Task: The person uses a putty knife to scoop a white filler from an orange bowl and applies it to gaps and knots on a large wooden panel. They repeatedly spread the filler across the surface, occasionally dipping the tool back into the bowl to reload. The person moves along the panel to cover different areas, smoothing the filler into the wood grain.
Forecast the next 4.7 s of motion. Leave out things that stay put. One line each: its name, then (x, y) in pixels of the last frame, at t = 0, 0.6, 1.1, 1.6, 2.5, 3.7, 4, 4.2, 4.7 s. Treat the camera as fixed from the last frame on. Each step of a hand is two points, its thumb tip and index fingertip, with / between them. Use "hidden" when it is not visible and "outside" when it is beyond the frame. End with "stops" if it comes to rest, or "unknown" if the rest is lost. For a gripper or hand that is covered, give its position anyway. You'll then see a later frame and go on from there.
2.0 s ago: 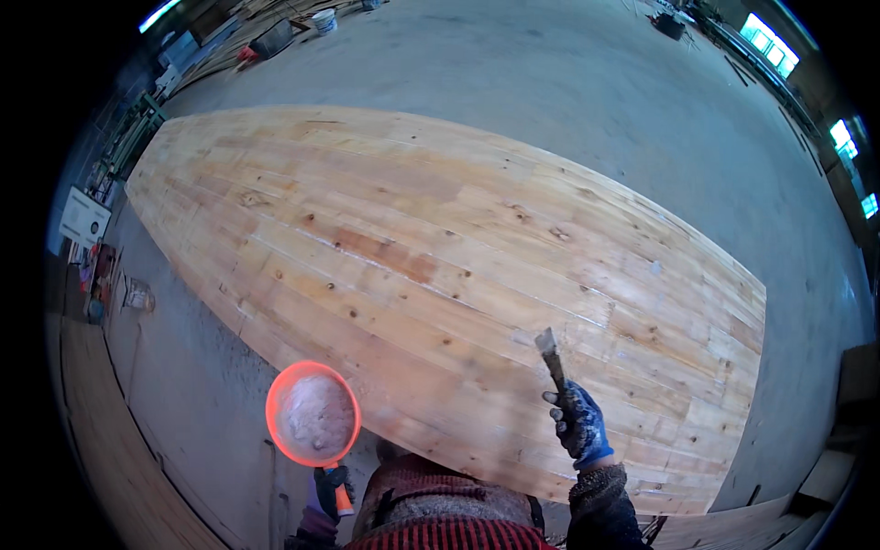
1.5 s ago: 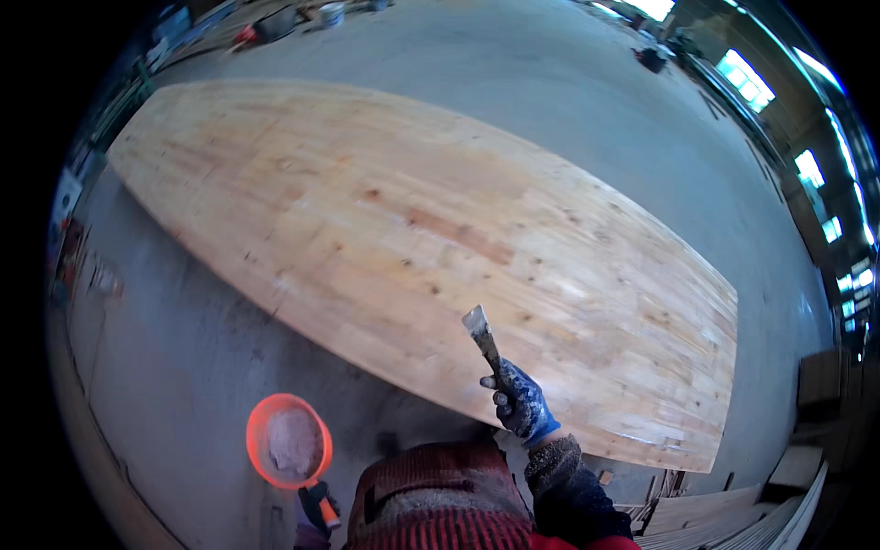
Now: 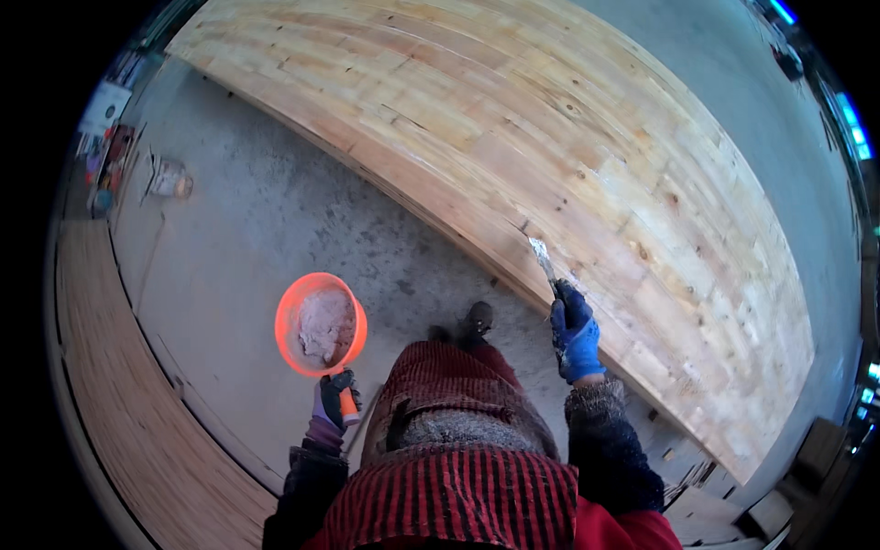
orange plastic bowl with handle: (320, 324) (279, 260) (278, 250) (281, 258) (284, 260) (275, 153) (274, 110) (274, 91) (291, 86)
putty knife with dark handle: (547, 267) (522, 275) (512, 250) (536, 263) (544, 255) (422, 137) (355, 82) (293, 65) (273, 79)
left hand: (349, 377)/(351, 379) (284, 311)/(286, 313) (277, 297)/(280, 301) (284, 307)/(287, 310) (290, 312)/(292, 314) (268, 208)/(269, 207) (254, 156)/(257, 154) (250, 132)/(254, 129) (253, 125)/(260, 117)
right hand: (559, 302)/(566, 286) (520, 305)/(524, 298) (502, 275)/(510, 271) (549, 287)/(553, 295) (553, 285)/(556, 290) (433, 162)/(437, 143) (349, 98)/(365, 95) (285, 81)/(299, 68) (270, 78)/(274, 87)

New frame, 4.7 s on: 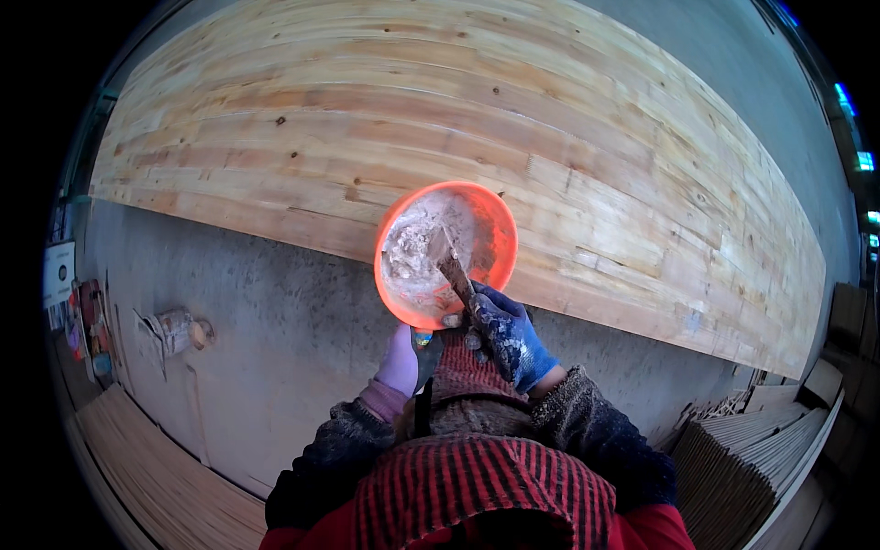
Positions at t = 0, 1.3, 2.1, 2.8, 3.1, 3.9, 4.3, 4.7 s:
orange plastic bowl with handle: (445, 256) (435, 264) (433, 265) (437, 264) (434, 264) (429, 259) (449, 257) (493, 285)
putty knife with dark handle: (461, 282) (633, 296) (617, 297) (584, 301) (622, 291) (663, 310) (688, 276) (709, 217)
left hand: (436, 336)/(433, 318) (441, 343)/(438, 336) (441, 344)/(439, 340) (439, 343)/(437, 340) (440, 344)/(438, 336) (443, 329)/(444, 323) (467, 326)/(464, 320) (515, 343)/(514, 340)
right hand: (477, 294)/(460, 288) (634, 326)/(632, 311) (625, 315)/(624, 313) (586, 320)/(587, 312) (635, 318)/(631, 309) (664, 332)/(662, 323) (685, 302)/(687, 289) (709, 234)/(707, 230)

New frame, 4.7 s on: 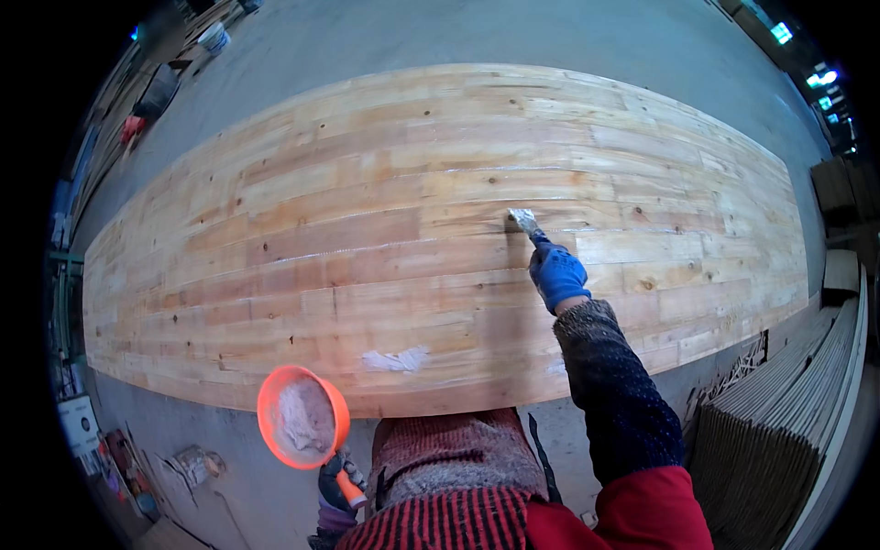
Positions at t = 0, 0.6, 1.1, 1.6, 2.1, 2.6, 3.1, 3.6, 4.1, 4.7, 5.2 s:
orange plastic bowl with handle: (303, 417) (300, 432) (302, 440) (296, 437) (319, 504) (286, 518) (242, 496) (209, 465) (187, 457) (190, 453) (181, 428)
putty knife with dark handle: (533, 232) (532, 240) (547, 246) (547, 271) (443, 303) (286, 398) (229, 382) (220, 395) (223, 394) (205, 390) (171, 443)
left hand: (336, 457)/(342, 452) (334, 464)/(341, 463) (341, 460)/(347, 467) (331, 463)/(340, 465) (355, 509)/(362, 510) (314, 529)/(319, 526) (261, 509)/(268, 506) (223, 484)/(229, 482) (201, 481)/(205, 480) (204, 479)/(206, 477) (197, 463)/(198, 458)
right hand: (539, 255)/(541, 248) (550, 258)/(548, 257) (558, 266)/(554, 258) (554, 308)/(555, 282) (466, 337)/(456, 306) (306, 423)/(298, 399) (244, 400)/(234, 382) (231, 417)/(220, 398) (231, 420)/(229, 403) (213, 412)/(216, 402) (173, 454)/(178, 445)

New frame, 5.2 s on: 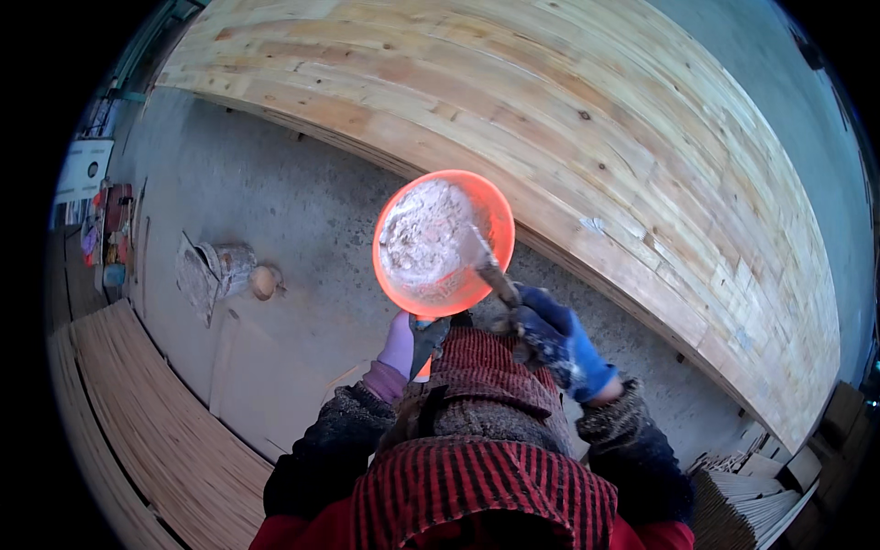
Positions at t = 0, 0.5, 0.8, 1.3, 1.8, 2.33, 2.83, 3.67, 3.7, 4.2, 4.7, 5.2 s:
orange plastic bowl with handle: (443, 243) (488, 257) (503, 258) (425, 284) (417, 278) (406, 274) (406, 271) (401, 282) (402, 282) (413, 277) (414, 271) (420, 286)
putty knife with dark handle: (496, 278) (500, 300) (558, 292) (614, 260) (612, 248) (618, 247) (614, 268) (635, 263) (635, 252) (628, 283) (639, 268) (604, 231)
left hand: (446, 324)/(443, 314) (484, 340)/(488, 326) (506, 343)/(505, 339) (442, 362)/(440, 361) (432, 357)/(429, 350) (419, 346)/(417, 343) (423, 345)/(420, 344) (427, 348)/(426, 349) (427, 349)/(426, 349) (435, 351)/(433, 348) (433, 347)/(432, 343) (442, 356)/(441, 353)
right hand: (525, 311)/(511, 289) (521, 315)/(494, 304) (584, 328)/(554, 310) (614, 294)/(622, 272) (616, 269)/(617, 267) (619, 278)/(620, 273) (614, 295)/(614, 294) (652, 286)/(649, 278) (654, 281)/(653, 274) (629, 309)/(626, 307) (650, 297)/(650, 294) (626, 254)/(617, 242)

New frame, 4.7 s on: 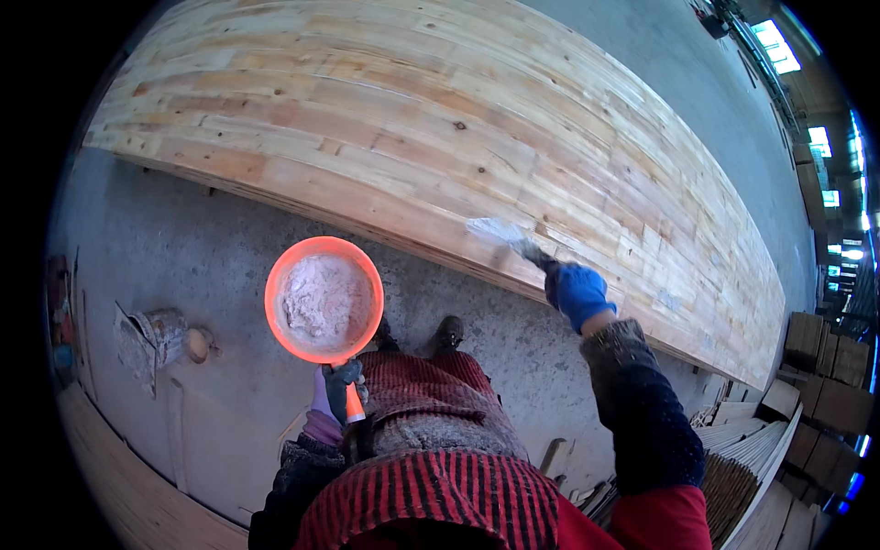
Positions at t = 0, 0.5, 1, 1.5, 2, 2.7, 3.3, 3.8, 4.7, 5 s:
orange plastic bowl with handle: (325, 300) (332, 313) (339, 303) (359, 292) (399, 270) (455, 269) (442, 273) (438, 275) (360, 302) (355, 298)
putty knife with dark handle: (536, 256) (495, 230) (556, 277) (557, 273) (453, 302) (468, 301) (472, 292) (463, 299) (537, 275) (556, 267)
left hand: (354, 369)/(354, 365) (364, 375)/(363, 373) (369, 372)/(365, 368) (378, 368)/(377, 366) (409, 345)/(406, 339) (439, 335)/(453, 327) (446, 349)/(447, 344) (429, 338)/(442, 338) (383, 372)/(381, 372) (377, 371)/(375, 369)
right hand: (552, 280)/(553, 278) (521, 246)/(511, 238) (565, 299)/(564, 298) (563, 298)/(563, 295) (485, 325)/(463, 311) (489, 313)/(468, 321) (494, 315)/(476, 300) (492, 316)/(463, 312) (538, 303)/(543, 280) (561, 288)/(560, 285)

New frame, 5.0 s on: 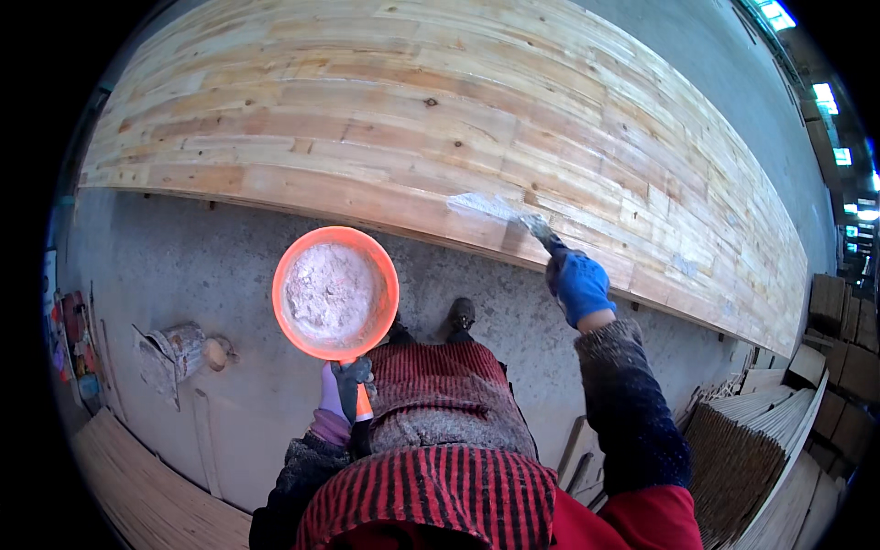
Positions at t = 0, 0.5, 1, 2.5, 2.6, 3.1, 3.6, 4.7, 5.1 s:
orange plastic bowl with handle: (335, 293) (339, 292) (343, 297) (403, 263) (412, 261) (428, 266) (406, 266) (342, 297) (339, 300)
putty knife with dark handle: (549, 239) (541, 258) (538, 236) (469, 290) (457, 294) (440, 297) (493, 259) (526, 208) (528, 215)
left hand: (364, 365)/(363, 363) (363, 369)/(363, 364) (372, 370)/(372, 368) (421, 340)/(420, 339) (423, 339)/(422, 333) (441, 345)/(441, 330) (430, 345)/(432, 342) (374, 364)/(374, 363) (372, 369)/(370, 368)
right hand: (556, 261)/(556, 258) (542, 288)/(544, 288) (543, 263)/(543, 256) (498, 316)/(477, 298) (485, 315)/(462, 300) (460, 305)/(435, 299) (521, 284)/(496, 277) (542, 237)/(540, 228) (541, 240)/(540, 235)

